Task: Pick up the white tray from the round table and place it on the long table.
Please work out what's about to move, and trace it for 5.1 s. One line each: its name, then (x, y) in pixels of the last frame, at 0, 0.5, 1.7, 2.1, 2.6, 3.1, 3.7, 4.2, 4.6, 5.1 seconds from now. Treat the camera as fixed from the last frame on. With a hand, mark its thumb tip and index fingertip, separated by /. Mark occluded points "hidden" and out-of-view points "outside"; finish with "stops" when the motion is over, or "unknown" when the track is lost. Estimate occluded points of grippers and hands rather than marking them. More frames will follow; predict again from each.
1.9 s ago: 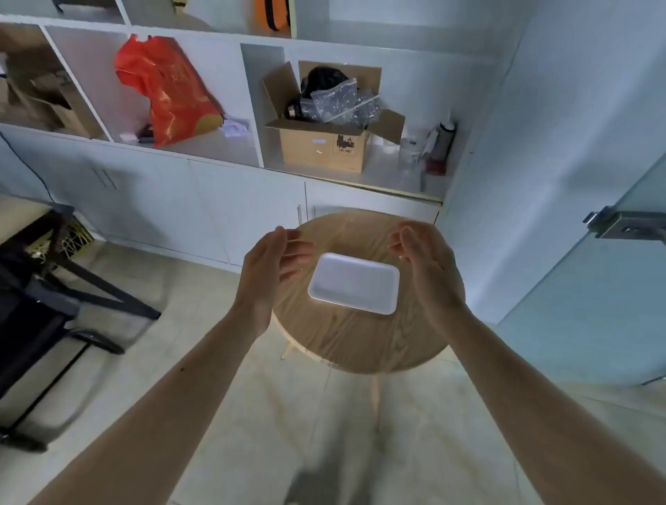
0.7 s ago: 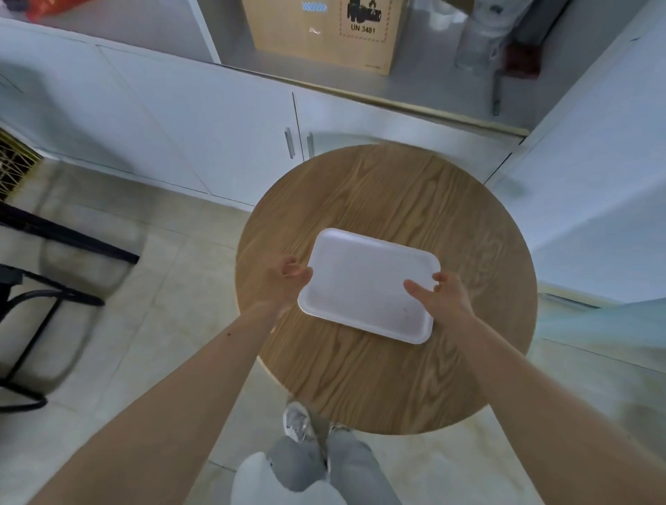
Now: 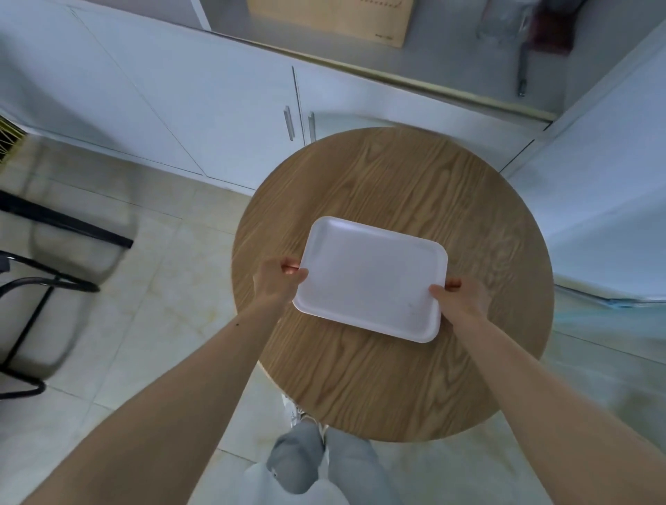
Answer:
white rectangular tray: (370, 279) (330, 256) (41, 265) outside outside outside outside outside outside outside
left hand: (303, 271)/(302, 267) (265, 262)/(255, 262) outside outside outside outside outside outside outside outside
right hand: (435, 286)/(438, 286) (398, 251)/(401, 249) (125, 229)/(129, 225) outside/(33, 204) outside outside outside outside outside outside

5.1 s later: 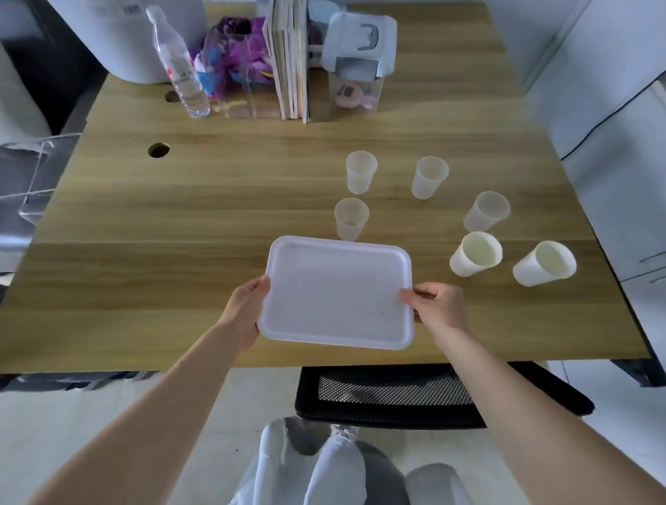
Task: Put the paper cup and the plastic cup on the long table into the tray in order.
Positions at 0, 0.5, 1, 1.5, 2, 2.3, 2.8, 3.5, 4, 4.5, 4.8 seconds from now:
white rectangular tray: (336, 293) (299, 279) (287, 273) (310, 260) (338, 250) (338, 250) (333, 241) (325, 232) (343, 224) (343, 227) (338, 220)
clear plastic cup: (351, 219) (351, 219) (353, 219) (353, 204) (316, 204) (314, 205) (304, 200) (294, 194) (310, 183) (312, 187) (302, 181)
clear plastic cup: (360, 172) (360, 172) (360, 172) (360, 172) (360, 172) (360, 172) (360, 172) (364, 168) (355, 180) (354, 192) (344, 186)
left hand: (269, 277)/(287, 281) (242, 259)/(257, 265) (233, 250)/(249, 258) (257, 238)/(273, 246) (282, 228)/(298, 237) (284, 229)/(299, 236) (278, 222)/(295, 227) (271, 216)/(286, 220) (286, 207)/(301, 213) (288, 210)/(301, 217) (283, 206)/(296, 211)
right hand: (398, 293)/(406, 291) (365, 269)/(383, 268) (331, 231)/(364, 212) (332, 213)/(359, 200) (292, 216)/(318, 202) (291, 216)/(317, 203) (316, 222)/(340, 192) (345, 173)/(372, 167) (337, 190)/(363, 176) (344, 208)/(376, 178) (383, 188)/(425, 177)

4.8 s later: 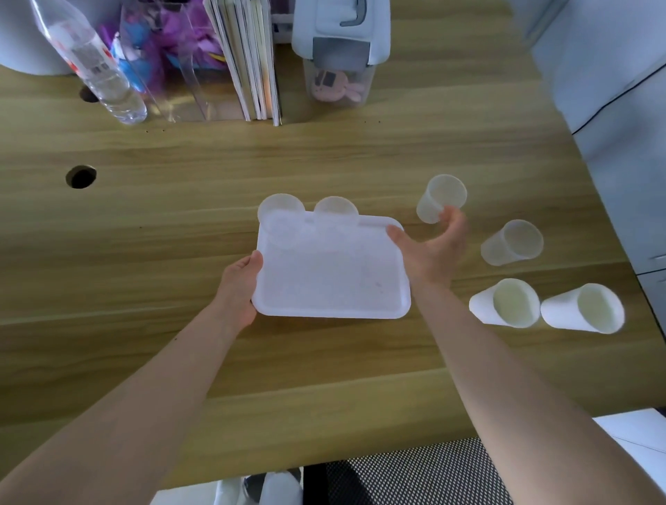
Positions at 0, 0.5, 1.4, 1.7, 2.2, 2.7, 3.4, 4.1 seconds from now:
white rectangular tray: (332, 266) (336, 254) (364, 264) (367, 270) (377, 279) (386, 279) (414, 297) (397, 274)
clear plastic cup: (282, 218) (286, 209) (317, 209) (324, 215) (336, 224) (346, 223) (376, 234) (358, 214)
clear plastic cup: (336, 220) (339, 209) (373, 215) (378, 221) (389, 231) (399, 231) (432, 245) (411, 224)
clear plastic cup: (442, 198) (442, 195) (429, 226) (432, 228) (438, 241) (450, 241) (485, 264) (464, 234)
white paper cup: (506, 303) (506, 303) (506, 303) (506, 303) (509, 301) (514, 296) (390, 286) (358, 260)
left hand: (259, 255)/(278, 259) (265, 243)/(282, 247) (293, 247)/(307, 253) (300, 254)/(311, 263) (311, 260)/(319, 269) (322, 262)/(332, 270) (341, 275)/(354, 282) (331, 255)/(342, 260)
right hand: (390, 227)/(441, 208) (417, 194)/(457, 190) (409, 246)/(463, 220) (440, 286)/(506, 279) (480, 293)/(546, 303) (480, 291)/(546, 290) (361, 306)/(414, 259) (435, 287)/(488, 267)

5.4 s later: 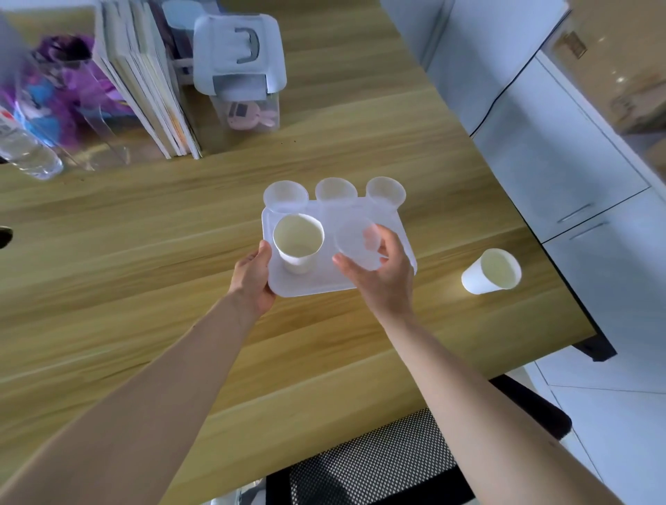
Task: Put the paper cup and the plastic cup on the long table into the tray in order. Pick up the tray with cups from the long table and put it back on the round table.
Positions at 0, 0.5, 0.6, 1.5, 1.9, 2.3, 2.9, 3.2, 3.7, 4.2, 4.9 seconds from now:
white rectangular tray: (338, 246) (336, 252) (333, 251) (346, 251) (347, 248) (348, 248) (359, 250) (370, 257) (393, 310) (491, 449) outside
clear plastic cup: (286, 201) (283, 204) (283, 202) (301, 204) (300, 200) (298, 200) (306, 197) (316, 196) (347, 223) (477, 329) outside
clear plastic cup: (336, 198) (334, 202) (334, 201) (348, 204) (348, 200) (348, 199) (360, 197) (372, 199) (412, 243) (552, 388) outside
clear plastic cup: (384, 197) (383, 202) (382, 202) (393, 204) (395, 201) (396, 199) (413, 199) (429, 205) (483, 265) (650, 468) outside
clear plastic cup: (356, 245) (348, 247) (347, 246) (359, 248) (360, 245) (359, 245) (371, 247) (381, 251) (407, 307) (511, 454) outside
white paper cup: (299, 242) (295, 246) (294, 244) (310, 243) (309, 241) (306, 241) (315, 241) (322, 241) (339, 281) (440, 387) outside
white paper cup: (491, 272) (491, 272) (491, 272) (489, 259) (425, 236) (410, 238) (426, 242) (441, 249) (485, 326) outside outside
left hand: (272, 242)/(283, 246) (269, 244)/(280, 250) (269, 244)/(280, 249) (290, 241)/(295, 245) (289, 238)/(294, 240) (287, 240)/(295, 244) (284, 243)/(303, 241) (301, 272)/(312, 243) (320, 334)/(334, 279) (390, 450)/(430, 379) outside
right hand: (335, 255)/(364, 229) (333, 278)/(372, 237) (347, 286)/(388, 244) (464, 259)/(504, 257) (404, 250)/(438, 222) (393, 267)/(429, 230) (412, 281)/(411, 272) (424, 290)/(420, 282) (449, 365)/(450, 348) outside outside

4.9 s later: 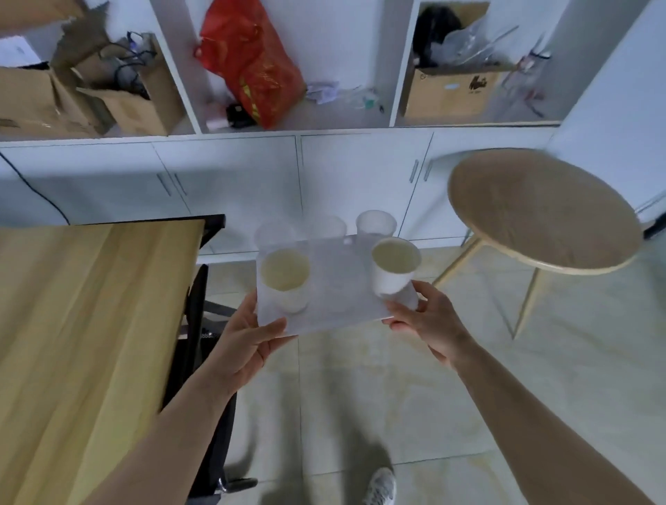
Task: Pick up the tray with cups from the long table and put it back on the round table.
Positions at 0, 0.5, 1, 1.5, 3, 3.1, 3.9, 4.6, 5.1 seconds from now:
white rectangular tray: (335, 284) (453, 263) (512, 222) (546, 197) (597, 150) (598, 149) (559, 173) (536, 187) (532, 187)
clear plastic cup: (277, 236) (406, 215) (475, 176) (515, 156) (564, 125) (565, 125) (528, 159) (506, 174) (502, 175)
clear plastic cup: (326, 233) (450, 216) (515, 182) (552, 163) (590, 124) (589, 123) (546, 153) (525, 168) (521, 169)
clear plastic cup: (376, 227) (500, 216) (562, 187) (596, 167) (622, 120) (619, 119) (570, 146) (548, 161) (544, 163)
clear plastic cup: (341, 277) (458, 258) (516, 219) (551, 196) (600, 148) (601, 147) (562, 176) (540, 189) (536, 190)
white paper cup: (286, 278) (409, 253) (474, 209) (511, 185) (571, 147) (572, 147) (539, 179) (518, 192) (514, 193)
white paper cup: (394, 266) (513, 254) (571, 219) (602, 197) (634, 141) (633, 141) (585, 164) (562, 178) (559, 179)
left hand: (289, 326)/(283, 285) (411, 294)/(402, 258) (485, 234)/(467, 214) (509, 210)/(509, 188) (591, 163)/(565, 156) (601, 160)/(566, 158) (554, 197)/(532, 186) (527, 210)/(509, 200) (523, 210)/(503, 198)
right hand: (385, 305)/(395, 287) (501, 288)/(506, 276) (549, 251)/(556, 244) (579, 225)/(589, 215) (627, 164)/(625, 156) (626, 163)/(622, 155) (593, 183)/(585, 176) (567, 195)/(566, 188) (562, 196)/(562, 192)

